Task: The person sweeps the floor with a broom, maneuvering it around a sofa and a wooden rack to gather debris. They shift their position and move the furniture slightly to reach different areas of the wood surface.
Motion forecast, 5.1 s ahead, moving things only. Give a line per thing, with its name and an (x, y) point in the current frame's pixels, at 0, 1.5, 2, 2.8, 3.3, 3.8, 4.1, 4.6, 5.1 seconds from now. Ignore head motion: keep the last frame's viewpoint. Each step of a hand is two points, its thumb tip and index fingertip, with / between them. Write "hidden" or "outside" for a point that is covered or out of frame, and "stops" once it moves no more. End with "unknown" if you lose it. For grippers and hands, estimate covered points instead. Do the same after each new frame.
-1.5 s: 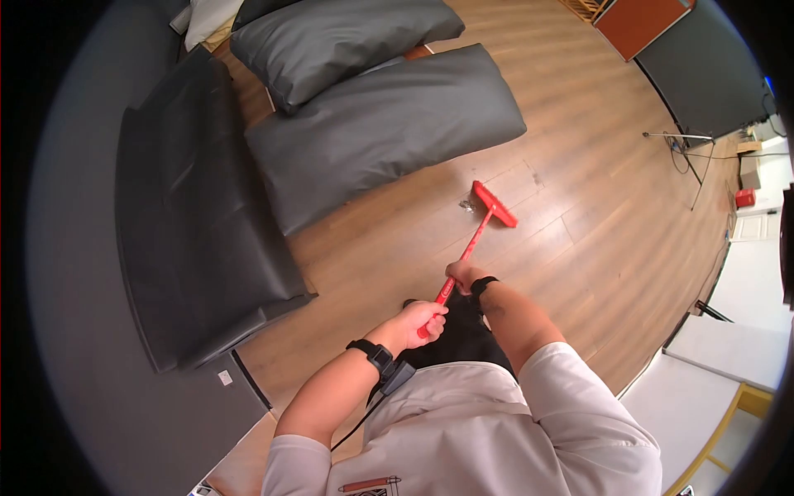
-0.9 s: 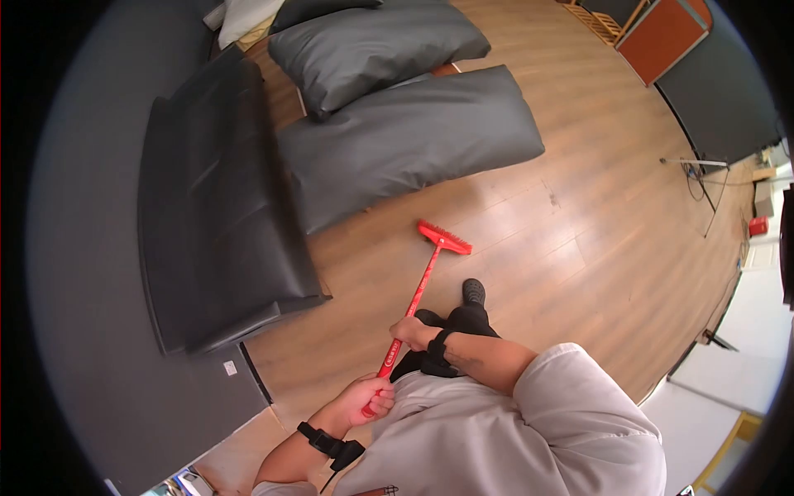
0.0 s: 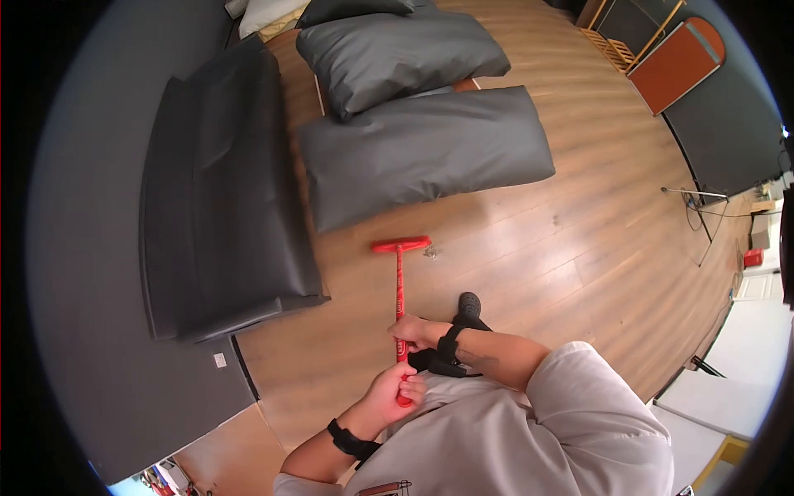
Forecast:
red broom: (401, 293) (376, 262) (314, 276) (327, 303) (360, 348) (376, 340) (386, 369) (320, 390) (230, 385)
left hand: (414, 371)/(405, 378) (381, 351)/(376, 355) (327, 334)/(332, 340) (365, 318)/(362, 322) (407, 371)/(400, 372) (416, 370)/(416, 373) (431, 406)/(426, 409) (377, 412)/(374, 413) (266, 388)/(265, 389)
right hand: (391, 345)/(393, 340) (361, 331)/(370, 333) (320, 307)/(325, 309) (357, 361)/(359, 366) (397, 418)/(401, 421) (411, 409)/(408, 411) (423, 437)/(420, 440) (357, 463)/(361, 463) (250, 412)/(253, 413)

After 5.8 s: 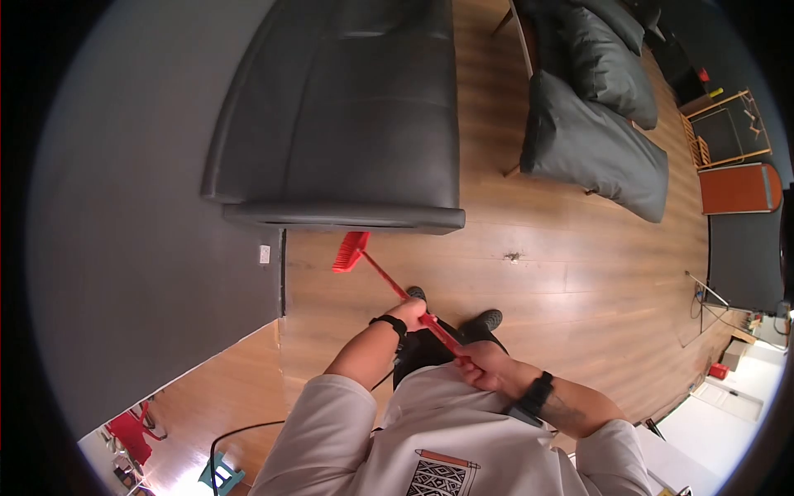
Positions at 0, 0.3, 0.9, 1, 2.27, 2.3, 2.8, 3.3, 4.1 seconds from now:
red broom: (392, 285) (386, 306) (383, 312) (388, 310) (475, 301) (482, 299) (571, 303) (530, 318) (538, 338)
left hand: (424, 308)/(426, 306) (418, 326)/(419, 324) (422, 325)/(425, 323) (427, 321)/(429, 319) (496, 326)/(492, 322) (500, 325)/(496, 321) (574, 339)/(571, 336) (544, 351)/(544, 349) (548, 359)/(545, 356)
right hand: (458, 349)/(458, 354) (460, 377)/(466, 381) (460, 363)/(466, 368) (471, 354)/(476, 360) (557, 360)/(557, 362) (559, 358)/(560, 360) (635, 364)/(634, 367) (589, 378)/(590, 381) (591, 387)/(591, 389)

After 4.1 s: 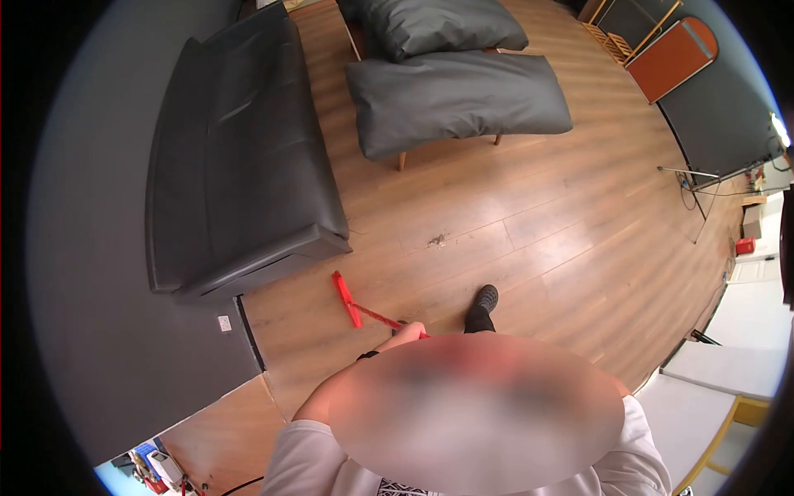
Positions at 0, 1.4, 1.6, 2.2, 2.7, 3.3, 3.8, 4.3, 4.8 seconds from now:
red broom: (370, 314) (535, 231) (512, 245) (555, 222) (520, 235) (502, 244) (518, 232) (543, 214) (596, 184)
left hand: (427, 333)/(423, 331) (546, 266)/(544, 266) (524, 271)/(523, 271) (568, 260)/(568, 259) (535, 264)/(535, 264) (528, 276)/(528, 276) (544, 270)/(544, 268) (561, 248)/(561, 246) (608, 213)/(609, 213)
right hand: (452, 354)/(457, 357) (612, 268)/(613, 268) (586, 270)/(591, 271) (627, 260)/(626, 260) (592, 271)/(589, 270) (584, 298)/(571, 289) (592, 292)/(586, 284) (614, 246)/(611, 244) (662, 209)/(653, 206)

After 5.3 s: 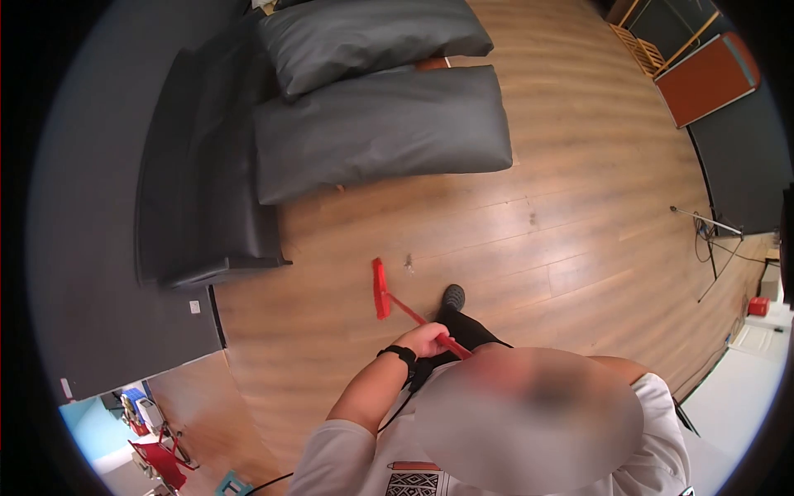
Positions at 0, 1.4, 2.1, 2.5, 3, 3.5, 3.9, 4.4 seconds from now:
red broom: (409, 311) (446, 311) (514, 270) (551, 253) (523, 292) (571, 299) (560, 299) (625, 240)
left hand: (446, 333)/(446, 332) (470, 319)/(469, 321) (533, 284)/(533, 286) (573, 268)/(573, 270) (542, 288)/(544, 290) (591, 298)/(592, 301) (568, 294)/(567, 295) (633, 257)/(634, 261)
right hand: (468, 371)/(476, 369) (514, 356)/(512, 354) (594, 295)/(594, 293) (634, 279)/(632, 278) (612, 297)/(603, 297) (653, 316)/(642, 315) (625, 312)/(625, 311) (690, 264)/(682, 261)

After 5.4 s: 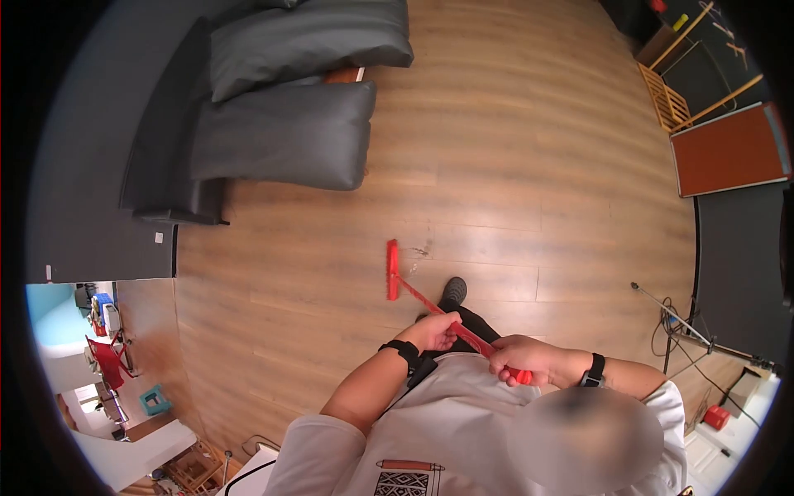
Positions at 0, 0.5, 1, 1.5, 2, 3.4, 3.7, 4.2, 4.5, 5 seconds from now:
red broom: (428, 304) (412, 336) (394, 327) (456, 315) (489, 322) (561, 295) (559, 282) (570, 265) (576, 271) (594, 278)
left hand: (461, 321)/(456, 327) (455, 351)/(451, 353) (432, 331)/(428, 332) (483, 329)/(481, 329) (505, 326)/(502, 327) (577, 314)/(573, 315) (569, 307)/(566, 307) (583, 303)/(581, 302) (576, 306)/(573, 306) (592, 301)/(592, 301)
right hand: (494, 369)/(490, 360) (477, 403)/(480, 398) (461, 390)/(461, 384) (510, 382)/(511, 379) (557, 359)/(560, 359) (622, 345)/(622, 345) (616, 349)/(614, 340) (631, 330)/(628, 329) (629, 341)/(622, 328) (649, 321)/(648, 317)

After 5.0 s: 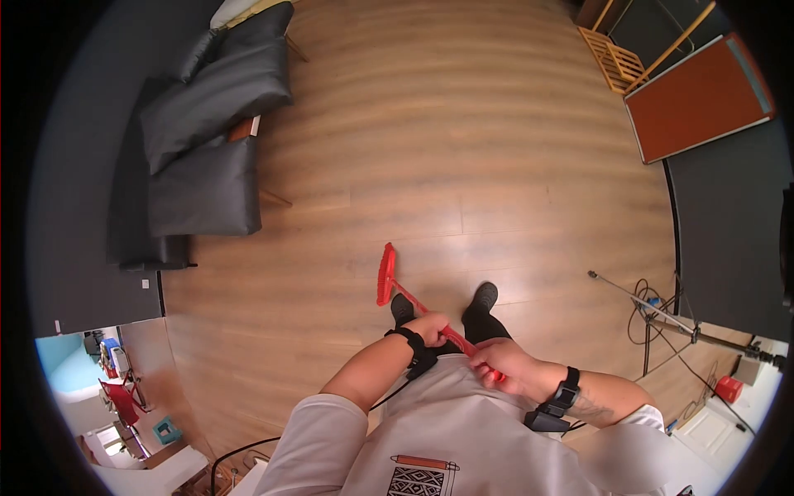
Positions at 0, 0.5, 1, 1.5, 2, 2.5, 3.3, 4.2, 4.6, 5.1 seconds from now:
red broom: (417, 305) (421, 328) (469, 330) (458, 322) (557, 291) (603, 256) (589, 230) (620, 235) (664, 228) (651, 242)
left hand: (451, 323)/(448, 324) (445, 330)/(443, 331) (503, 332)/(502, 338) (486, 326)/(487, 331) (569, 306)/(567, 313) (615, 277)/(613, 281) (591, 254)/(589, 255) (620, 256)/(618, 257) (662, 250)/(661, 250) (648, 256)/(647, 259)
right hand: (471, 364)/(470, 358) (478, 360)/(483, 354) (550, 384)/(540, 370) (530, 371)/(535, 373) (633, 346)/(630, 341) (679, 289)/(681, 288) (650, 275)/(652, 276) (680, 264)/(682, 262) (717, 255)/(712, 254) (700, 256)/(699, 255)

